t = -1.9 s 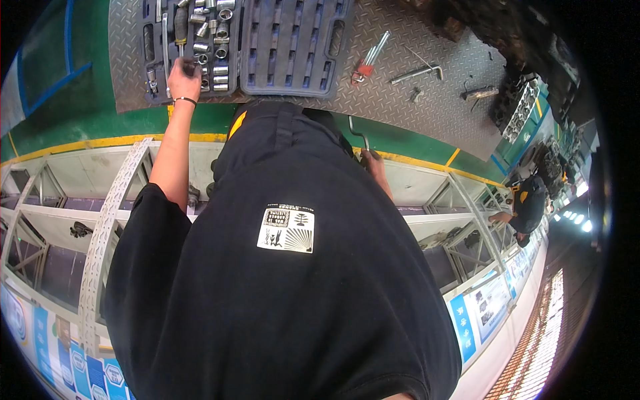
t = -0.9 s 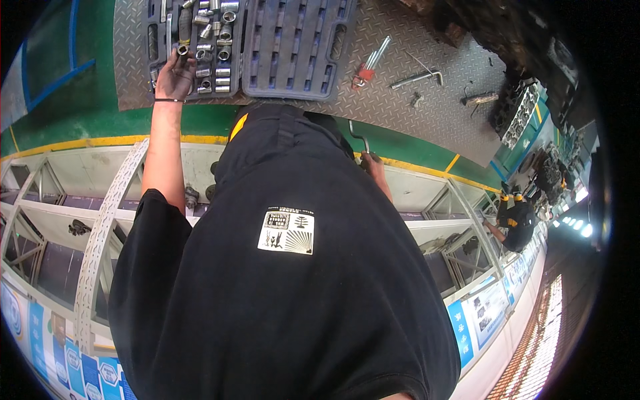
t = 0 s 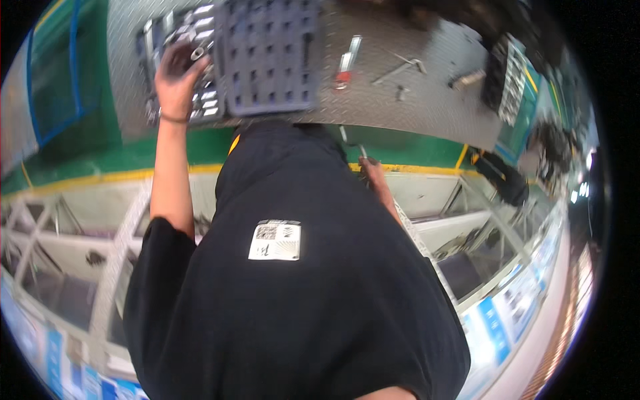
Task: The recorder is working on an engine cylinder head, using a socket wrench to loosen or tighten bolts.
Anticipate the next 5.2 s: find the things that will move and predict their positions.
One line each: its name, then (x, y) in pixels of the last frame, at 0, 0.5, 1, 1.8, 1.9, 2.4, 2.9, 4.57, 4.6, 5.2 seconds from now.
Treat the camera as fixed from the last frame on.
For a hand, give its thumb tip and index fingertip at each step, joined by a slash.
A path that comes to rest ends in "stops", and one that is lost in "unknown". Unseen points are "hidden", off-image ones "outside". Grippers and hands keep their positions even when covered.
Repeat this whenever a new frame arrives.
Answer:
metal crank speed wrench: (360, 148) (413, 186) (465, 178) (474, 129) (442, 125) (441, 148) (444, 139) (369, 189) (362, 191) (272, 233)
chrome socket: (198, 52) (385, 125) (467, 174) (495, 152) (502, 140) (491, 27) (492, 25) (452, 86) (446, 91) (290, 142)
left hand: (206, 56)/(191, 41) (389, 116)/(386, 113) (472, 173)/(468, 170) (456, 97)/(457, 104) (440, 95)/(442, 100) (418, 110)/(428, 117) (417, 101)/(425, 106) (330, 183)/(341, 178) (322, 189)/(332, 184) (230, 249)/(235, 245)
right hand: (361, 155)/(360, 163) (416, 192)/(415, 187) (470, 179)/(460, 171) (501, 151)/(491, 148) (506, 137)/(498, 133) (493, 32)/(491, 25) (494, 28)/(491, 21) (458, 79)/(456, 84) (448, 90)/(446, 94) (293, 140)/(292, 131)

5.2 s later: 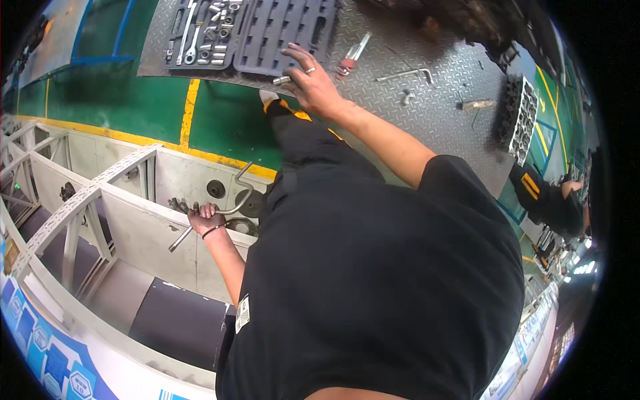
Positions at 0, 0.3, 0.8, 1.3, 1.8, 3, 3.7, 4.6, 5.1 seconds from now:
metal crank speed wrench: (238, 206) (199, 195) (173, 164) (170, 170) (176, 169) (221, 185) (271, 192) (301, 275) (324, 260)
chrome socket: (282, 80) (253, 67) (228, 42) hidden hidden hidden hidden hidden hidden
chrome socket: (217, 62) (217, 62) (217, 62) (217, 62) (220, 64) (309, 96) (483, 130) (508, 49) hidden
left hand: (188, 205)/(195, 201) (151, 184)/(157, 183) (133, 143)/(141, 141) (132, 148)/(140, 146) (136, 147)/(144, 145) (174, 165)/(181, 160) (240, 176)/(245, 174) (303, 259)/(305, 253) (312, 250)/(317, 250)
right hand: (286, 80)/(287, 69) (253, 65)/(259, 61) (226, 44)/(232, 35) (234, 70)/(234, 60) (232, 69)/(231, 58) (309, 90)/(313, 89) (480, 126)/(473, 117) (510, 49)/(507, 42) (511, 50)/(509, 43)

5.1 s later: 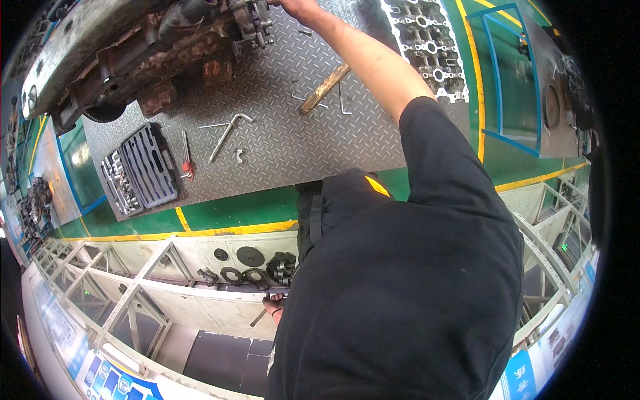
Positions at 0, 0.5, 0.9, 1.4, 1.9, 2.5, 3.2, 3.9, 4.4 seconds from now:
metal crank speed wrench: (278, 299) (281, 295) (279, 291) (314, 287) (379, 287) (422, 270) (475, 230) (536, 113) (489, 71)
chrome socket: hidden hidden hidden (301, 56) (307, 61) (426, 150) (498, 101) (485, 1) outside
left hand: (265, 294)/(268, 293) (264, 290)/(269, 289) (247, 289)/(253, 283) (276, 285)/(286, 287) (342, 287)/(347, 285) (391, 272)/(390, 267) (448, 222)/(447, 218) (521, 148)/(526, 115) (440, 115)/(456, 84)
right hand: outside outside outside (325, 54)/(325, 57) (309, 61)/(307, 56) (419, 148)/(407, 132) (491, 98)/(482, 96) (484, 4)/outside outside

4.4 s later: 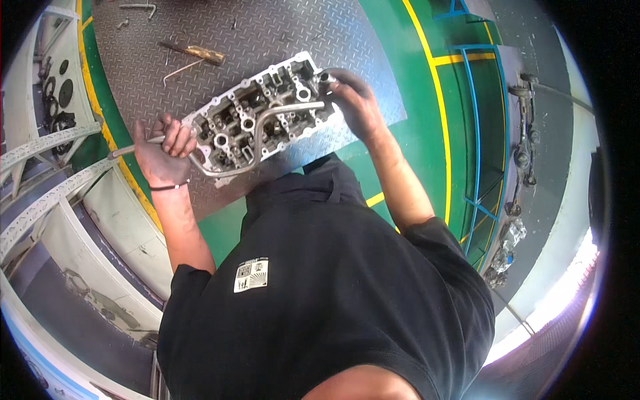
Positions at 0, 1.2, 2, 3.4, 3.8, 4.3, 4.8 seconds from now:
metal crank speed wrench: (230, 173) (280, 123) (266, 127) (244, 48) (232, 52) (250, 53) (309, 18)
chrome socket: (326, 78) (284, 23) (272, 27) outside outside outside outside
left hand: (139, 119)/(168, 117) (301, 73)/(291, 113) (296, 78)/(291, 107) outside/(271, 4) outside/(266, 7) (238, 21)/(240, 41) outside/(311, 7)
right hand: (335, 84)/(325, 77) (288, 29)/(267, 26) (280, 33)/(258, 40) (298, 58)/(286, 73) (281, 60)/(281, 66) (286, 61)/(284, 72) (269, 73)/(273, 65)

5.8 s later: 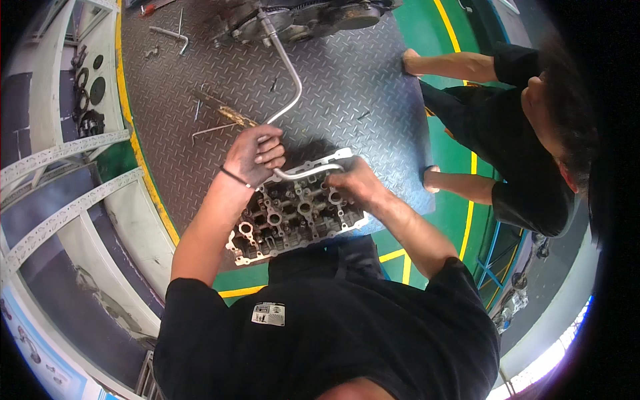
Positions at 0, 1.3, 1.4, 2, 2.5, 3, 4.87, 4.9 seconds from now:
metal crank speed wrench: (264, 148) (368, 105) (366, 105) (316, 130) (281, 133) (315, 131) (383, 120) (383, 120)
chrome socket: (267, 26) (267, 23) (267, 25) (269, 30) (267, 26) (270, 26) (377, 17) (376, 17)
left hand: (278, 126)/(261, 136) (379, 75)/(371, 88) (377, 76)/(370, 88) (329, 105)/(326, 112) (295, 117)/(292, 121) (331, 109)/(319, 117) (405, 92)/(400, 108) (405, 91)/(400, 107)
right hand: (332, 179)/(327, 175) (318, 167)/(323, 167) (320, 166)/(325, 169) (325, 177)/(329, 182) (331, 162)/(337, 168) (306, 156)/(309, 158) (384, 162)/(387, 155) (384, 162)/(387, 155)

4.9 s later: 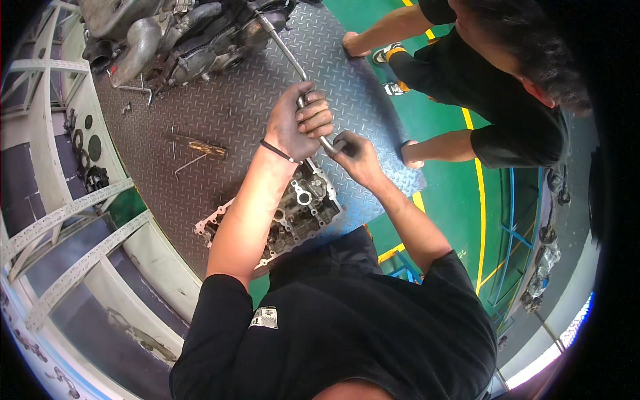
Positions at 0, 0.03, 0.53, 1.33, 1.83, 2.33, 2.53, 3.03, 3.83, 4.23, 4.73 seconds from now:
metal crank speed wrench: (309, 113) (309, 113) (315, 114) (296, 125) (374, 76) (304, 116) (287, 127) (360, 83) (359, 101) (340, 96) (327, 110)
left hand: (310, 79)/(306, 97) (310, 79)/(307, 96) (318, 83)/(315, 108) (307, 105)/(299, 115) (387, 49)/(369, 59) (314, 96)/(311, 101) (301, 107)/(287, 112) (368, 60)/(361, 65) (369, 67)/(354, 89) (348, 74)/(341, 84) (342, 82)/(321, 93)
right hand: (333, 152)/(337, 145) (332, 152)/(337, 145) (328, 146)/(335, 141) (350, 140)/(355, 145) (333, 154)/(349, 156) (340, 154)/(348, 157) (345, 142)/(350, 141) (317, 151)/(325, 156) (323, 146)/(319, 137) (352, 143)/(363, 147) (344, 145)/(352, 145)

